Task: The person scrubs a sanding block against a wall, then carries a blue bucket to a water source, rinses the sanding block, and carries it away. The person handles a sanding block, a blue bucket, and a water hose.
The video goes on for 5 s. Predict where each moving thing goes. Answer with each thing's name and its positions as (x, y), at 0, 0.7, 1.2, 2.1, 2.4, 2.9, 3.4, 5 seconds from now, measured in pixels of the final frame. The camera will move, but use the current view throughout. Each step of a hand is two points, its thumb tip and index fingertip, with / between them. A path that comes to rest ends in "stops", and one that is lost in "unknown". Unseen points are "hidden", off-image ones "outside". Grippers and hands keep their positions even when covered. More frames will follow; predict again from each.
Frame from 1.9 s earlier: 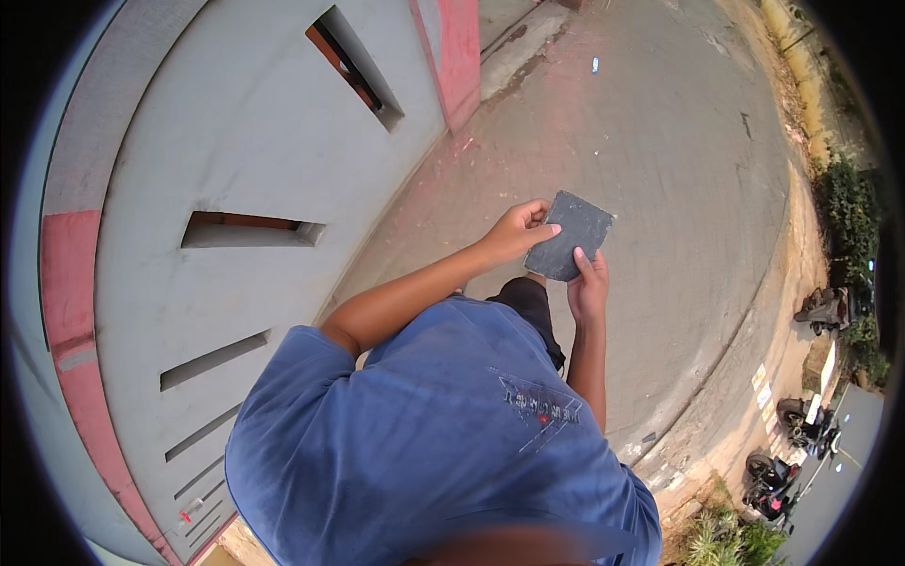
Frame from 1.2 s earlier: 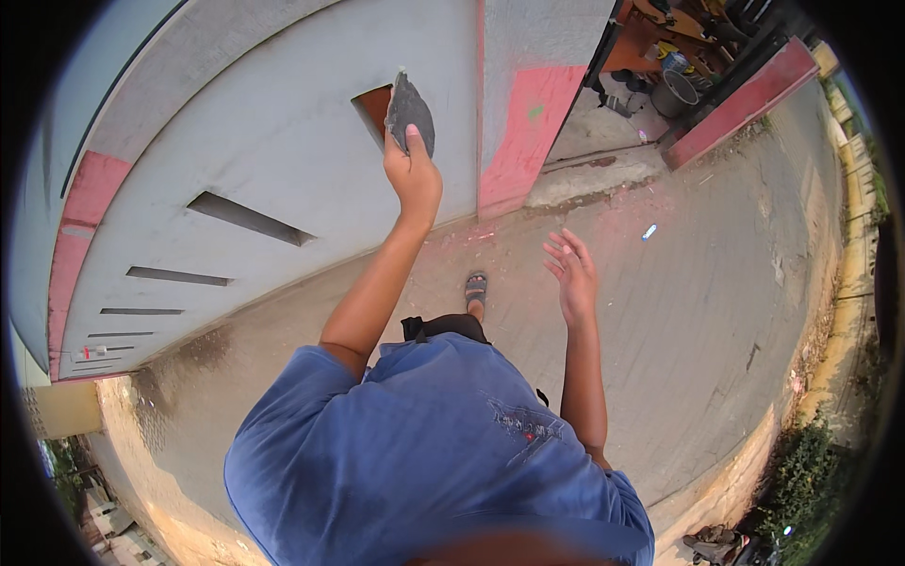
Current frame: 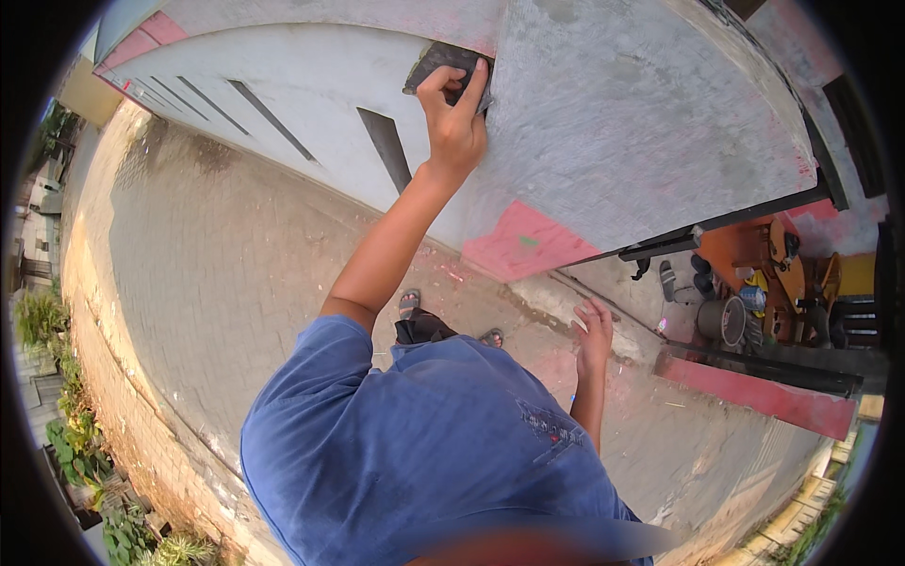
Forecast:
dark gray sanding block: (448, 74) (460, 224) (519, 131) (511, 93) (518, 87) (509, 87) (481, 89) (494, 128)
left hand: (467, 105)/(485, 70) (427, 199)/(437, 193) (296, 72)/(297, 65) (314, 78)/(311, 74) (310, 75)/(308, 71) (313, 76)/(311, 71) stops
right hand: (591, 311)/(592, 300) (444, 237)/(452, 212) (453, 154)/(489, 118) (452, 89)/(487, 67) (455, 89)/(487, 70) (455, 100)/(485, 67) (439, 93)/(460, 55) (458, 115)/(489, 104)

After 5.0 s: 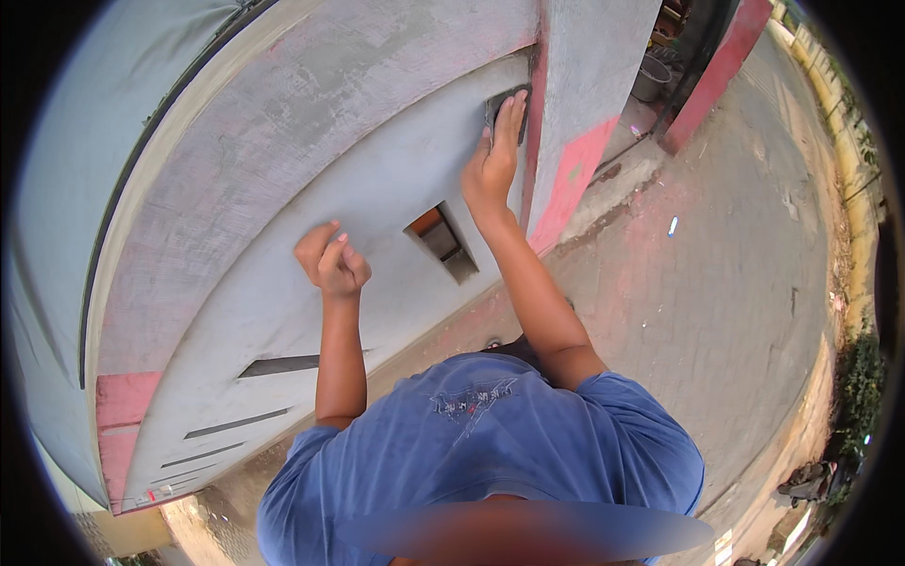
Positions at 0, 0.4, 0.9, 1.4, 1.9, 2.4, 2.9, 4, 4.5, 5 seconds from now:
dark gray sanding block: (505, 113) (497, 69) (493, 86) (508, 157) (536, 248) (647, 345) (718, 303) outside outside hidden
left hand: (343, 243)/(343, 236) (340, 239)/(340, 232) (340, 235)/(341, 229) (339, 232)/(340, 223) (337, 232)/(337, 225) (383, 216)/(391, 203) (663, 85)/(693, 73) unknown
right hand: (486, 126)/(511, 86) (488, 110)/(508, 62) (488, 125)/(502, 82) (505, 185)/(513, 158) (534, 262)/(536, 248) (640, 345)/(638, 348) (719, 300)/(713, 301) (687, 31)/(677, 15) (743, 255)/(741, 261) (727, 166)/(720, 164)

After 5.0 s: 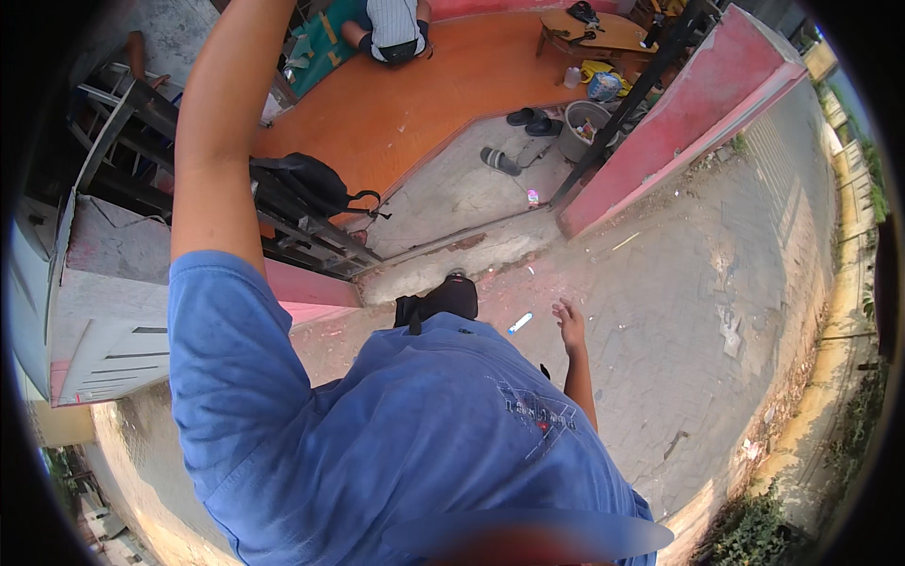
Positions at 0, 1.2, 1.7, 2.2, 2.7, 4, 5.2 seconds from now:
blue plastic bucket: hidden (479, 67) (405, 25) (299, 5) (253, 33) (168, 172) (112, 259)
blue and black cloth: hidden (455, 54) outside outside (99, 329) stops
left hand: outside (450, 78)/(456, 75) (387, 18)/(394, 11) outside (245, 18)/(245, 14) (149, 146)/(129, 175) (101, 262)/(101, 271)
right hand: (562, 309)/(561, 300) (468, 37)/(470, 30) outside outside outside (155, 135)/(148, 143) (98, 234)/(94, 238)

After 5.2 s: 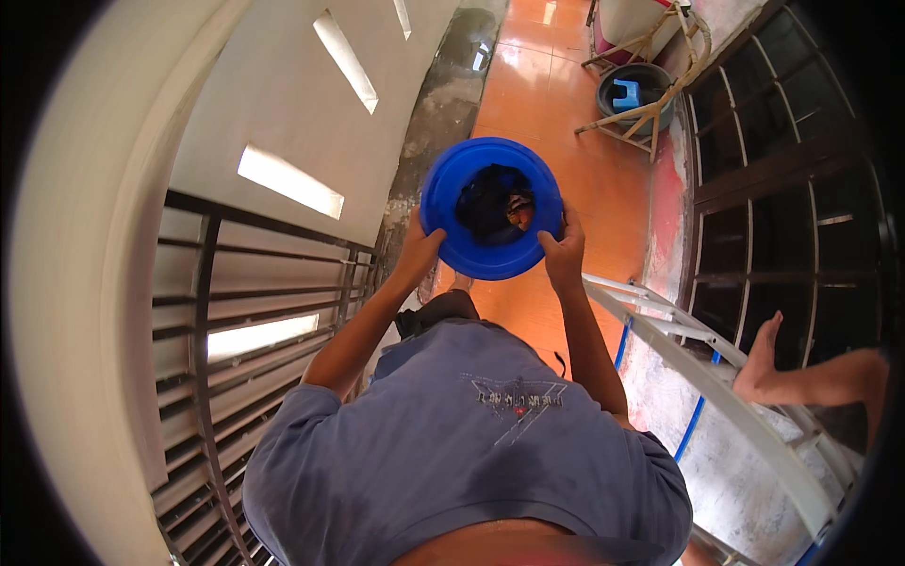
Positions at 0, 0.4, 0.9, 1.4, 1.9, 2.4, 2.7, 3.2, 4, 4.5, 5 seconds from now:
blue plastic bucket: (491, 208) (575, 122) (598, 27) outside outside outside outside outside outside outside outside
left hand: (444, 233)/(435, 207) (531, 122)/(531, 100) (568, 29)/(560, 20) outside outside outside outside outside outside outside outside
right hand: (542, 233)/(552, 197) (608, 156)/(619, 137) (630, 42)/(633, 34) outside outside outside outside outside outside outside outside

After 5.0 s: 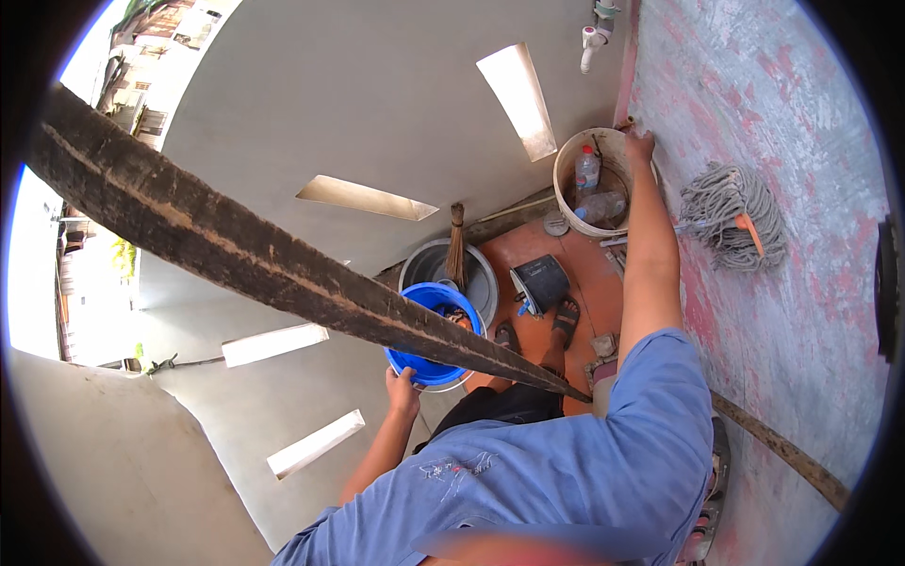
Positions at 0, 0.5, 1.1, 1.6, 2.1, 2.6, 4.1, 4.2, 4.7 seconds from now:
yellowish water hose: (520, 208) (523, 207) (528, 204) (577, 127) (581, 121) (586, 138) (586, 138) (586, 138) (569, 175)
left hand: (412, 370)/(403, 361) (414, 369)/(406, 362) (422, 374)/(413, 366) (426, 371)/(416, 362) (422, 369)/(413, 358) (423, 357)/(412, 349) (417, 352)/(411, 348) (420, 349)/(414, 346) (434, 362)/(428, 360)
right hand: (631, 128)/(642, 126) (608, 118)/(614, 115) (584, 79)/(584, 82) (566, 72)/(580, 87) (572, 74)/(580, 82) (571, 51)/(591, 52) (501, 288)/(499, 285) (510, 273)/(508, 271) (500, 224)/(498, 217)

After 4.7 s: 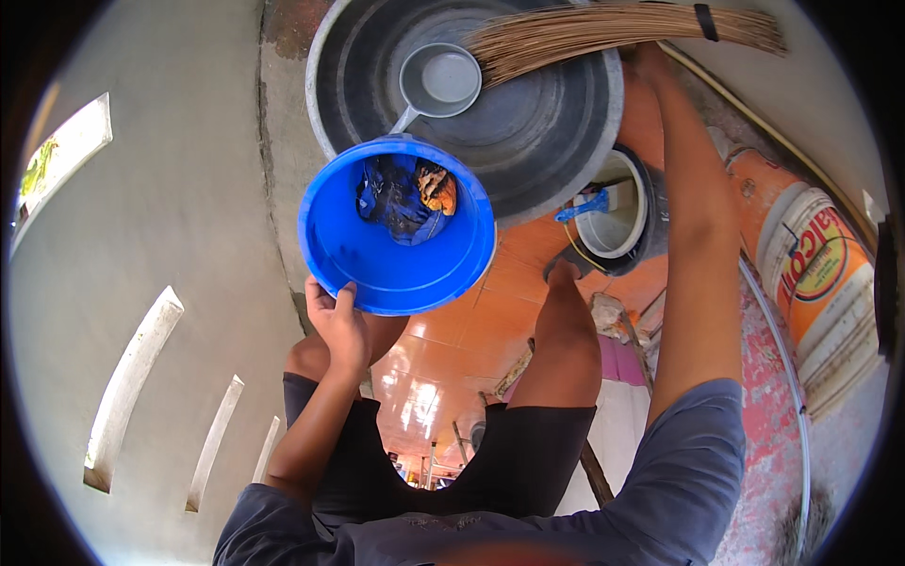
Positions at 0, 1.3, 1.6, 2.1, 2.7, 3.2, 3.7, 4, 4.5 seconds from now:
blue plastic bucket: (397, 226) (304, 219) (286, 225) (321, 212) (305, 218) stops
yellowish water hose: (771, 130) (795, 175) (782, 186) (767, 210) (762, 235) (758, 237) (716, 186) (714, 178) (722, 180)
left hand: (351, 285)/(335, 267) (292, 264)/(288, 257) (294, 266)/(289, 262) (333, 239)/(334, 234) (313, 211)/(295, 209) (486, 102)/(478, 110) (487, 101)/(491, 88) (493, 105)/(501, 89) (461, 87)/(476, 86)
right hand: (633, 46)/(634, 33) (614, 96)/(617, 82) (539, 116)/(543, 99) (487, 124)/(483, 101) (458, 127)/(469, 130) (454, 153)/(446, 134) (417, 182)/(363, 152) (414, 174)/(355, 145) (436, 142)/(400, 109)

